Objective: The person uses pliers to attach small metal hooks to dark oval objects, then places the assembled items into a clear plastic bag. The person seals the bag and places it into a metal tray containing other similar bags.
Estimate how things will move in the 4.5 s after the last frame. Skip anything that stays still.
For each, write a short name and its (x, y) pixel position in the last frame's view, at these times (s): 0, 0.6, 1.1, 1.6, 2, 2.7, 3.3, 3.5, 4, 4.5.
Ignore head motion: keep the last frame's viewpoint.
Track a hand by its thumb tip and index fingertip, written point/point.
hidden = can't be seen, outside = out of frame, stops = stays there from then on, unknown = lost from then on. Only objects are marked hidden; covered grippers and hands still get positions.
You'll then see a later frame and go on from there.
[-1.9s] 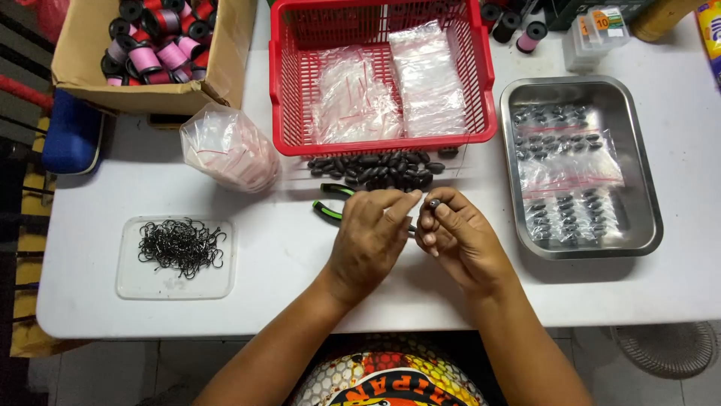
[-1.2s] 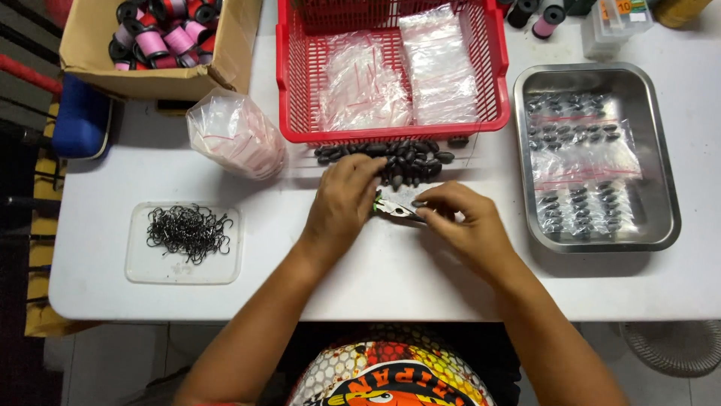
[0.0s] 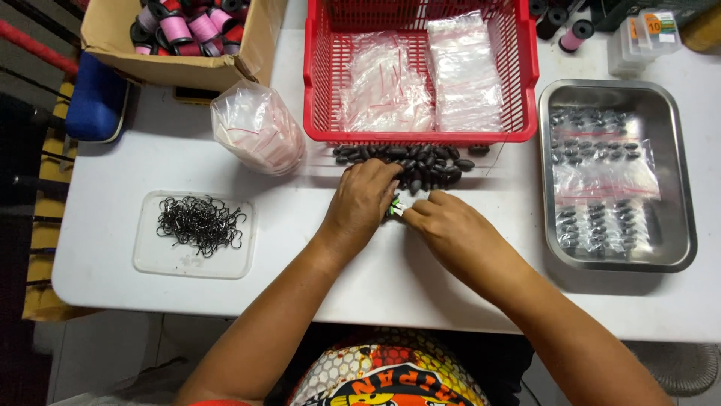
dark oval sinker: hidden (461, 206) (468, 206) (446, 207) hidden hidden (469, 192) (477, 194) (482, 195) hidden
green and black pliers: (393, 208) (413, 212) (413, 212) (404, 208) (393, 207) (394, 207) (400, 210) stops
left hand: (396, 182)/(400, 169) (417, 194)/(426, 177) (458, 222)/(470, 199) (402, 178)/(408, 163) (400, 179)/(402, 169) (400, 180)/(401, 173) (404, 183)/(402, 177) (439, 206)/(442, 192) (473, 218)/(496, 191) (393, 182)/(400, 166)
right hand: (425, 220)/(418, 229) (466, 212)/(456, 205) (470, 206)/(455, 204) (446, 214)/(447, 199) (411, 204)/(402, 197) (419, 214)/(413, 218) (474, 194)/(465, 185) (482, 194)/(467, 190) (489, 196)/(471, 194) (442, 213)/(434, 205)

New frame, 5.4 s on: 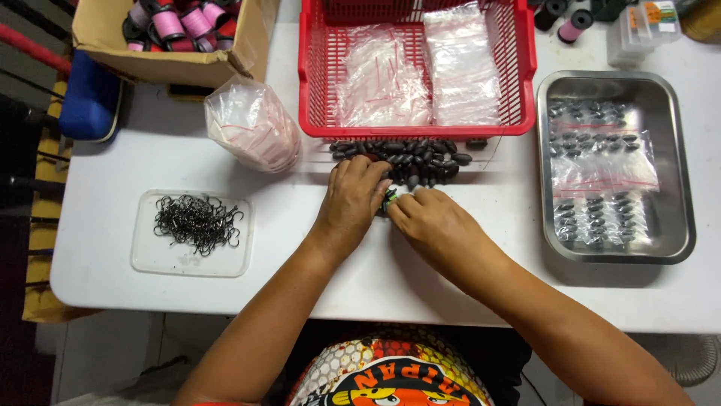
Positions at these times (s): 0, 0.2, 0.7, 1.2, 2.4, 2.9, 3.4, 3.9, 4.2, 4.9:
dark oval sinker: hidden hidden (503, 151) (513, 154) hidden hidden (524, 157) (527, 157) (522, 156) (429, 203)
green and black pliers: (389, 202) (390, 201) (404, 206) (389, 184) (394, 199) (391, 199) (399, 186) (399, 186) (399, 186) (402, 198)
left hand: (391, 182)/(388, 169) (391, 183)/(388, 169) (403, 181)/(398, 177) (506, 180)/(527, 145) (401, 174)/(402, 160) (400, 173)/(401, 161) (439, 186)/(426, 185) (524, 190)/(547, 155) (506, 189)/(529, 152) (402, 171)/(405, 153)
right hand: (413, 215)/(404, 218) (423, 223)/(413, 230) (510, 153)/(501, 144) (515, 154)/(495, 157) (414, 215)/(411, 212) (404, 204)/(404, 204) (535, 159)/(521, 156) (529, 163)/(513, 160) (529, 158)/(514, 153) (434, 210)/(424, 193)

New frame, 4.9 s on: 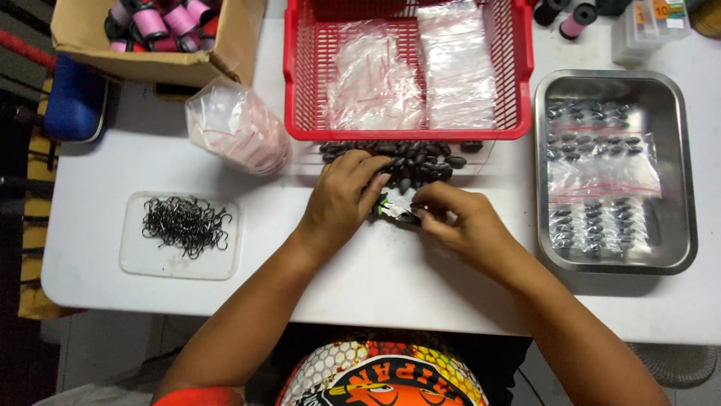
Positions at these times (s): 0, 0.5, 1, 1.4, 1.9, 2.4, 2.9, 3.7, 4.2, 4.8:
dark oval sinker: (416, 209) hidden hidden hidden (422, 191) (415, 186) (413, 193) hidden hidden (421, 194)
green and black pliers: (383, 206) (379, 205) (376, 207) (373, 209) (353, 188) (353, 188) (353, 188) (374, 207) (374, 206) (349, 192)
left hand: (388, 175)/(391, 157) (391, 176)/(389, 162) (390, 177)/(391, 164) (388, 178)/(391, 164) (422, 201)/(420, 176) (415, 191)/(411, 179) (380, 165)/(386, 166) (386, 176)/(378, 167) (385, 176)/(378, 166) (423, 202)/(423, 181)
right hand: (421, 215)/(410, 199) (402, 208)/(400, 210) (406, 219)/(404, 220) (397, 207)/(396, 211) (434, 189)/(419, 196) (422, 188)/(411, 182) (421, 197)/(413, 187) (410, 223)/(404, 227) (396, 211)/(392, 211) (432, 188)/(416, 192)

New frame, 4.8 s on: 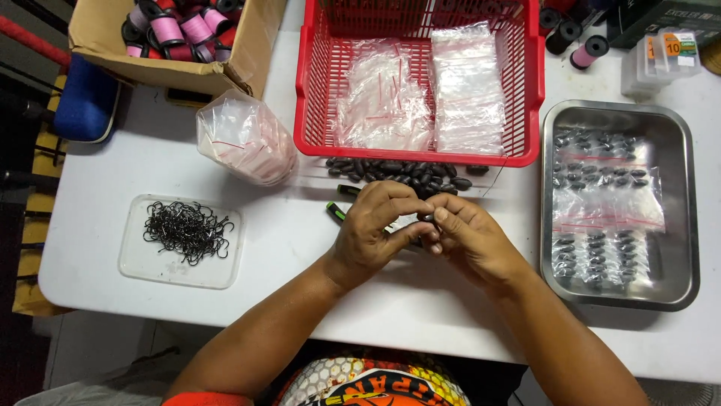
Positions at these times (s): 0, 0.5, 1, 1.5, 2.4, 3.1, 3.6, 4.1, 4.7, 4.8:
dark oval sinker: (427, 217) (425, 215) (406, 228) (419, 223) (444, 213) (483, 199) (460, 209) (420, 223) hidden hidden
green and black pliers: (355, 212) (355, 212) (384, 224) (381, 225) (401, 229) (401, 229) (401, 229) (390, 232) (382, 228) (382, 227)
left hand: (429, 226)/(430, 206) (427, 221)/(424, 204) (394, 190)/(401, 178) (395, 194)/(393, 184) (408, 204)/(417, 188) (477, 239)/(490, 198) (463, 215)/(465, 200) (402, 204)/(402, 184) (387, 200)/(391, 186) (387, 200)/(391, 186)
right hand: (438, 211)/(421, 213) (433, 214)/(422, 212) (413, 237)/(405, 222) (404, 232)/(398, 233) (455, 215)/(439, 211) (487, 195)/(472, 198) (470, 206)/(454, 203) (425, 229)/(418, 214) (407, 234)/(399, 229) (410, 240)/(402, 236)

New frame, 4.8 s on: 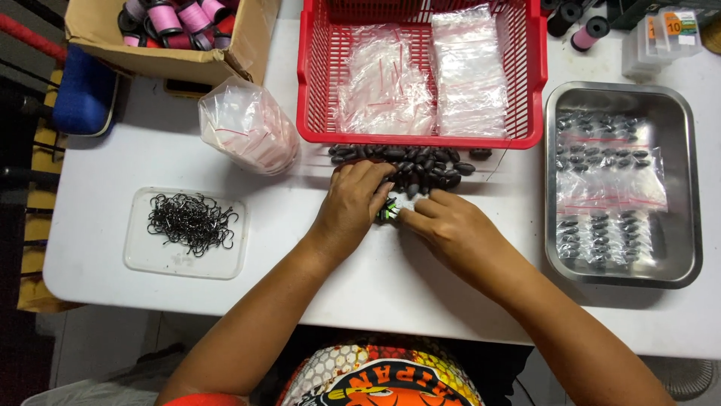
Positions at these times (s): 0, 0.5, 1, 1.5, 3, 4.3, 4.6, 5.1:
dark oval sinker: hidden hidden (467, 190) (488, 195) hidden (521, 169) (524, 165) (523, 172)
left hand: (391, 185)/(394, 171) (392, 185)/(394, 173) (438, 188)/(447, 170) (498, 200)/(495, 183) (391, 184)/(394, 177) (459, 194)/(458, 185) (530, 218)/(554, 167) (513, 216)/(531, 163)
right hand: (415, 223)/(406, 220) (409, 217)/(407, 218) (472, 192)/(455, 185) (488, 191)/(468, 186) (413, 222)/(407, 220) (531, 168)/(508, 164) stops

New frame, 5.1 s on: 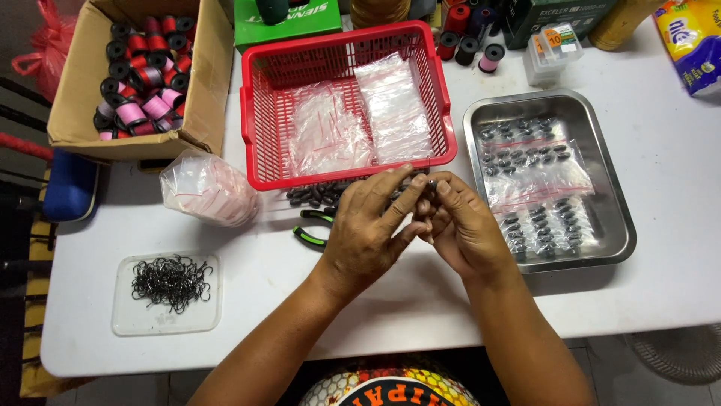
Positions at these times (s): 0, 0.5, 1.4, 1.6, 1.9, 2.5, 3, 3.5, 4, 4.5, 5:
dark oval sinker: (431, 184) (433, 191) (436, 201) (435, 200) (421, 216) (378, 202) (366, 202) (359, 202) (362, 196) (365, 198) (370, 200)
green and black pliers: (322, 230) (342, 241) (351, 244) stops
thin wire: hidden hidden hidden hidden hidden hidden hidden (432, 169) (459, 146) hidden hidden
left hand: (429, 223)/(427, 176) (351, 209)/(346, 203) (357, 213)/(353, 214) (361, 213)/(367, 203) (417, 230)/(419, 211) (385, 205)/(381, 196) (366, 203)/(369, 194) (367, 205)/(360, 199) (363, 197)/(359, 189) (366, 198)/(360, 188) (373, 201)/(364, 192)
right hand: (439, 181)/(423, 184) (367, 248)/(367, 248) (442, 205)/(434, 199) (444, 199)/(428, 203) (424, 212)/(411, 227) (438, 182)/(440, 176) (422, 161)/(427, 158) (483, 129)/(471, 130) (479, 136)/(467, 132) (450, 130)/(442, 131) (427, 152)/(434, 146)

